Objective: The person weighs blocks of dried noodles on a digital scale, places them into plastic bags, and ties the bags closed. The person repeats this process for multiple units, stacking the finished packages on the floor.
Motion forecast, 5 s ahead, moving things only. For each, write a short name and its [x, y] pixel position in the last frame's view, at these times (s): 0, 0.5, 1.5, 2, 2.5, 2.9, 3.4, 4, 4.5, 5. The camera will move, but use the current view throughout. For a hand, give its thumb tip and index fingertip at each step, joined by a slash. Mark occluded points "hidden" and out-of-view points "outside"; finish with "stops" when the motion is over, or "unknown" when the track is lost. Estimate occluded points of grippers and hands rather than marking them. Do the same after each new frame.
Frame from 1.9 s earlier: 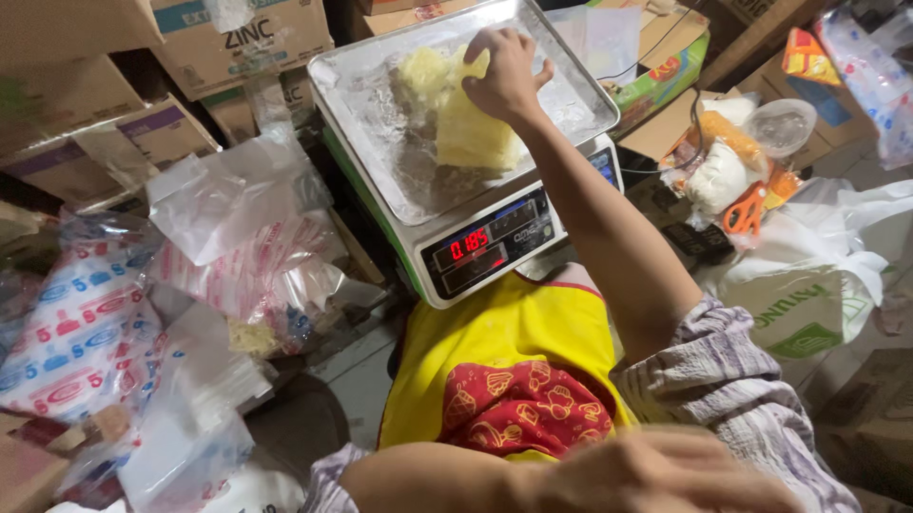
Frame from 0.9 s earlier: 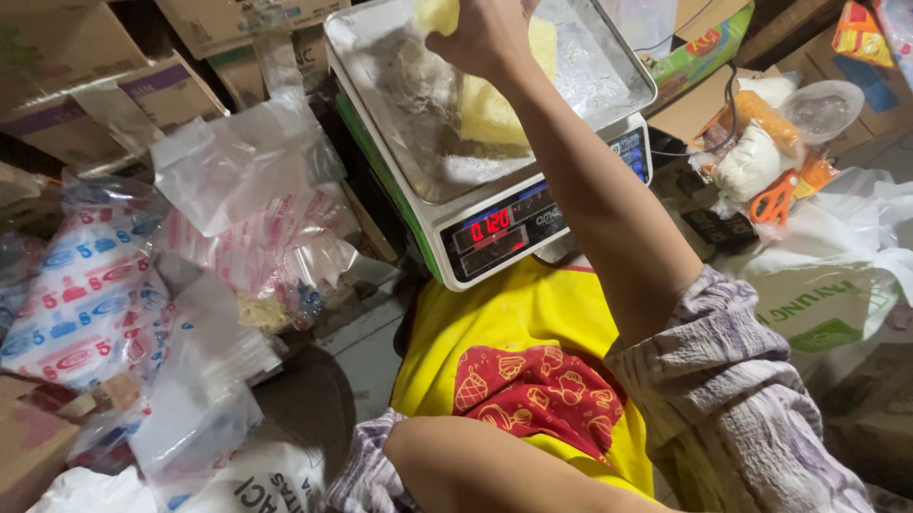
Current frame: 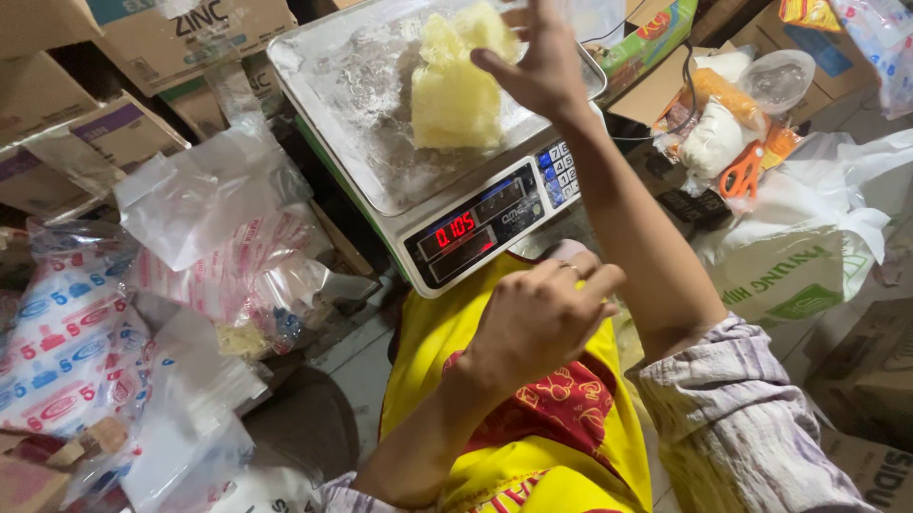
large square yellow dried noodle block: hidden hidden hidden hidden hidden hidden hidden hidden [678, 351] [737, 341]
large clear bag of stacked noodle blocks: hidden hidden [715, 376] [700, 378] [676, 377] [683, 369] [682, 365] [675, 368] [687, 363] [674, 391]
left hand: [608, 317]/[600, 297] [560, 327]/[543, 333] [714, 372]/[720, 354] [645, 393]/[620, 392] [615, 390]/[615, 376] [627, 340]/[660, 319] [632, 341]/[669, 310] [641, 340]/[666, 319] [641, 336]/[660, 314] [684, 327]/[666, 301]
right hand: [477, 51]/outside [485, 94]/[503, 45] [710, 396]/[719, 389] [677, 427]/[667, 419] [674, 421]/[686, 399] [664, 402]/[683, 378] [674, 367]/[682, 349] [670, 363]/[665, 338] [686, 369]/[696, 346] [756, 358]/[763, 337]

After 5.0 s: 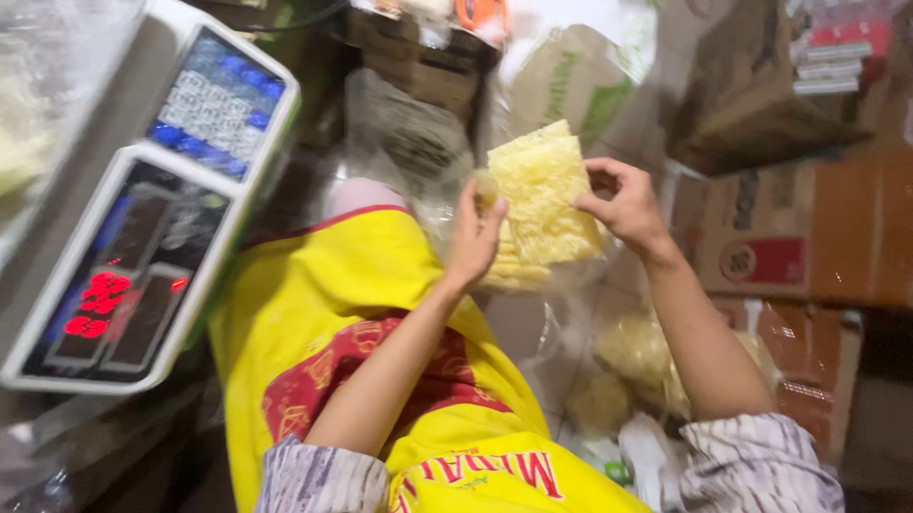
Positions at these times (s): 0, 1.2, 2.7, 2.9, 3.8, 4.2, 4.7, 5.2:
large square yellow dried noodle block: [542, 200] outside outside outside stops
left hand: [498, 204]/[475, 180] outside outside outside outside outside outside outside
right hand: [571, 200]/[571, 172] outside outside outside outside outside outside outside

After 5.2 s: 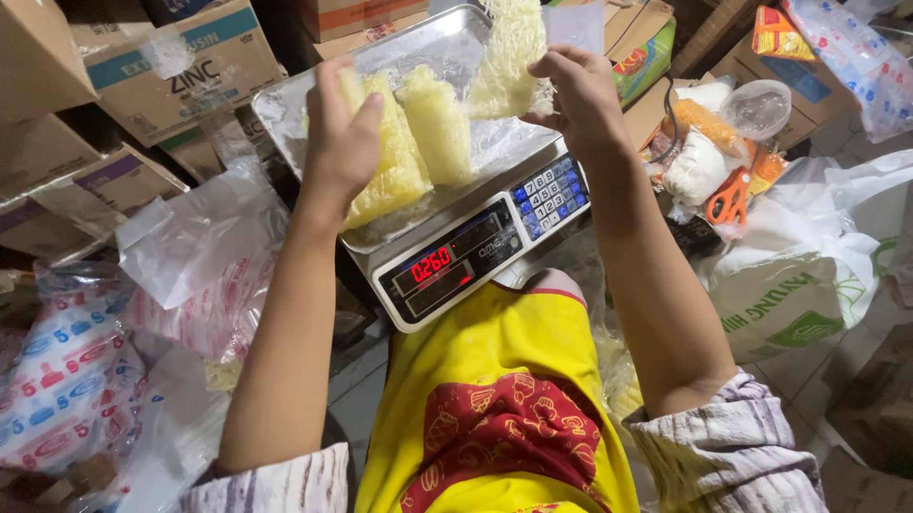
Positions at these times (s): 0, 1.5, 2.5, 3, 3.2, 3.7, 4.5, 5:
small clump of dried noodles: [351, 91] [416, 98] hidden hidden hidden hidden hidden hidden
thin sheet of dried noodles: [509, 60] [600, 150] [546, 327] [551, 351] [554, 347] [565, 373] [674, 418] [679, 406]
small broken piece of dried noodles: hidden hidden hidden hidden hidden [496, 306] [559, 344] [576, 347]
left hand: [379, 94]/[355, 56] [459, 160]/[455, 138] [519, 311]/[503, 283] [525, 335]/[508, 318] [524, 332]/[505, 319] [506, 316]/[481, 312] [557, 348]/[548, 338] [558, 352]/[557, 340]
right hand: [537, 67]/[534, 59] [640, 174]/[621, 152] [585, 344]/[568, 322] [561, 361]/[556, 345] [558, 355]/[556, 340] [556, 359]/[563, 348] [690, 435]/[697, 414] [585, 363]/[590, 334]

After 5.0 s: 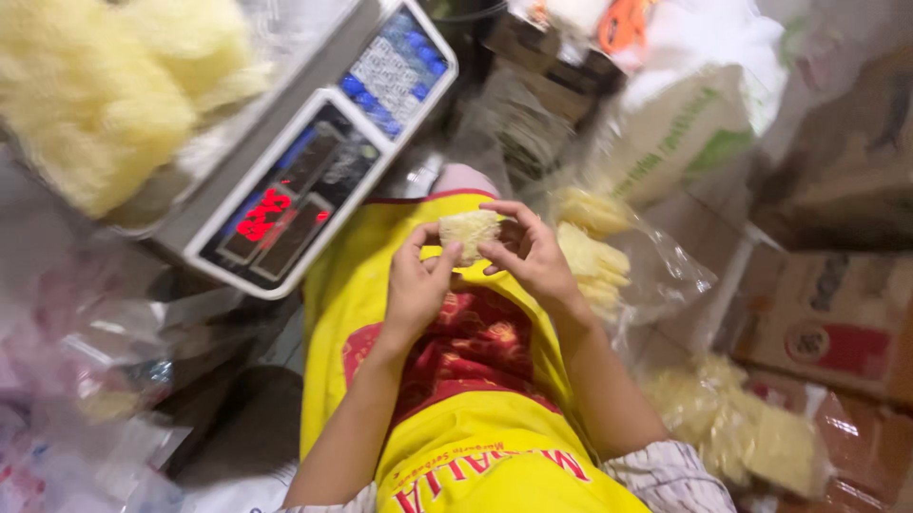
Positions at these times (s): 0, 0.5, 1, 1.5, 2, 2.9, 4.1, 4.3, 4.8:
small broken piece of dried noodles: [469, 234] [233, 43] [206, 29] stops
clear plastic bag: hidden hidden hidden hidden hidden outside outside outside [258, 465]
pink-printed pack of plastic bags: [1, 308] [1, 308] [1, 308] [61, 313] outside outside [30, 305] [34, 301] [5, 276]
left hand: [456, 243]/[453, 229] [324, 284]/[257, 251] [157, 393]/[111, 392] [36, 357]/[38, 371] outside outside outside outside outside
right hand: [485, 246]/[485, 210] [254, 71]/[265, 8] [182, 47]/outside [86, 416]/[41, 403] [8, 399]/outside outside outside outside outside

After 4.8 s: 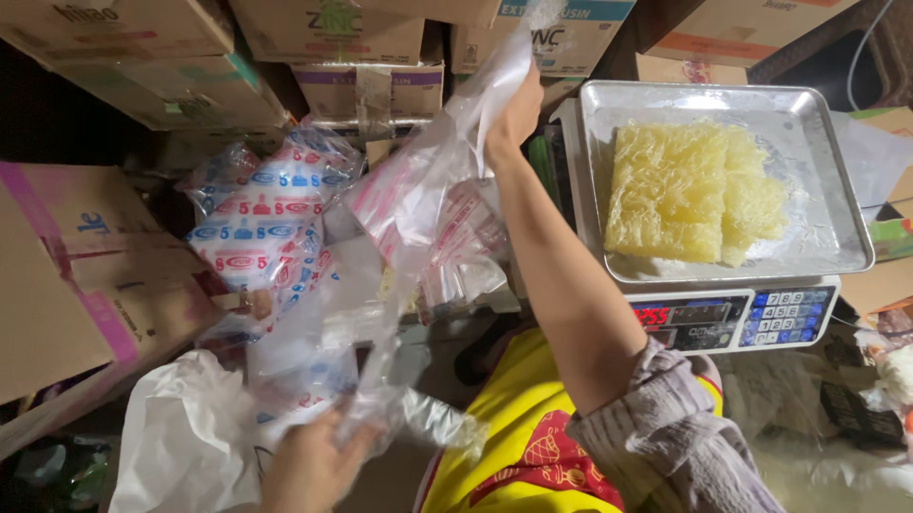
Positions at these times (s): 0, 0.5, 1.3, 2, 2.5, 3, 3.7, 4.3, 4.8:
narrow yellow dried noodle block: [743, 200] [743, 200] [743, 200] [743, 200] [743, 200] [743, 200] [743, 200] [744, 250] [785, 245]
clear plastic bag: [407, 410] [489, 423] [434, 350] [502, 372] [517, 418] [563, 424] [623, 453] [625, 469] [622, 460]
pink-printed pack of plastic bags: [435, 164] [437, 185] [434, 213] stops
left hand: [364, 437]/[338, 408] [421, 494]/[418, 470] [386, 371]/[382, 367] [499, 408]/[482, 404] [397, 374]/[397, 393] [473, 418]/[461, 422] [526, 457]/[551, 416] [561, 489]/[565, 417] [549, 480]/[561, 417]
right hand: [517, 74]/[524, 57] [514, 68]/[518, 81] [585, 257]/[552, 262] [503, 416]/[497, 401] [636, 387]/[616, 382] [634, 434]/[644, 425] [775, 215]/[793, 211] [774, 241]/[765, 231] [810, 228]/[850, 210]

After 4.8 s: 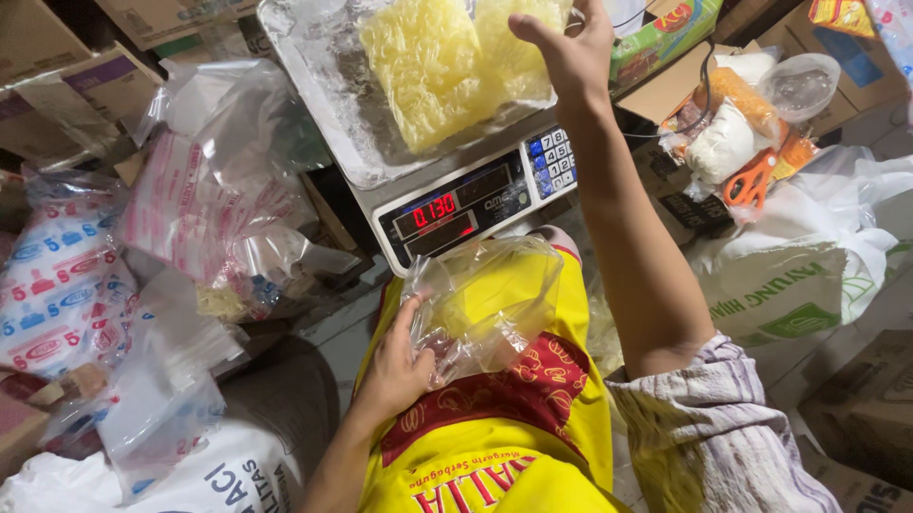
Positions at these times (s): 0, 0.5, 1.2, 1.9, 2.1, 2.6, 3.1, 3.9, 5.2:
narrow yellow dried noodle block: [519, 50] [534, 39] [469, 307] [464, 294] [472, 290] [468, 271] [472, 280] [463, 296] hidden
large square yellow dried noodle block: [431, 68] [431, 68] [431, 68] [431, 68] [431, 68] [431, 68] [394, 47] [442, 189] [457, 292]
clear plastic bag: [482, 306] [474, 303] [465, 309] [457, 303] [466, 299] [468, 278] [471, 279] [451, 291] [444, 284]
left hand: [425, 352]/[419, 296] [422, 344]/[411, 281] [431, 342]/[410, 273] [440, 339]/[393, 267] [431, 337]/[386, 267] [442, 323]/[405, 251] [445, 325]/[411, 257] [418, 308]/[369, 240] [384, 280]/[365, 252]
right hand: [518, 19]/outside [576, 40]/outside [501, 324]/[472, 263] [515, 289]/[527, 242] [542, 284]/[535, 242] [467, 15]/outside [400, 70]/outside [472, 234]/[517, 144] [542, 325]/[474, 259]

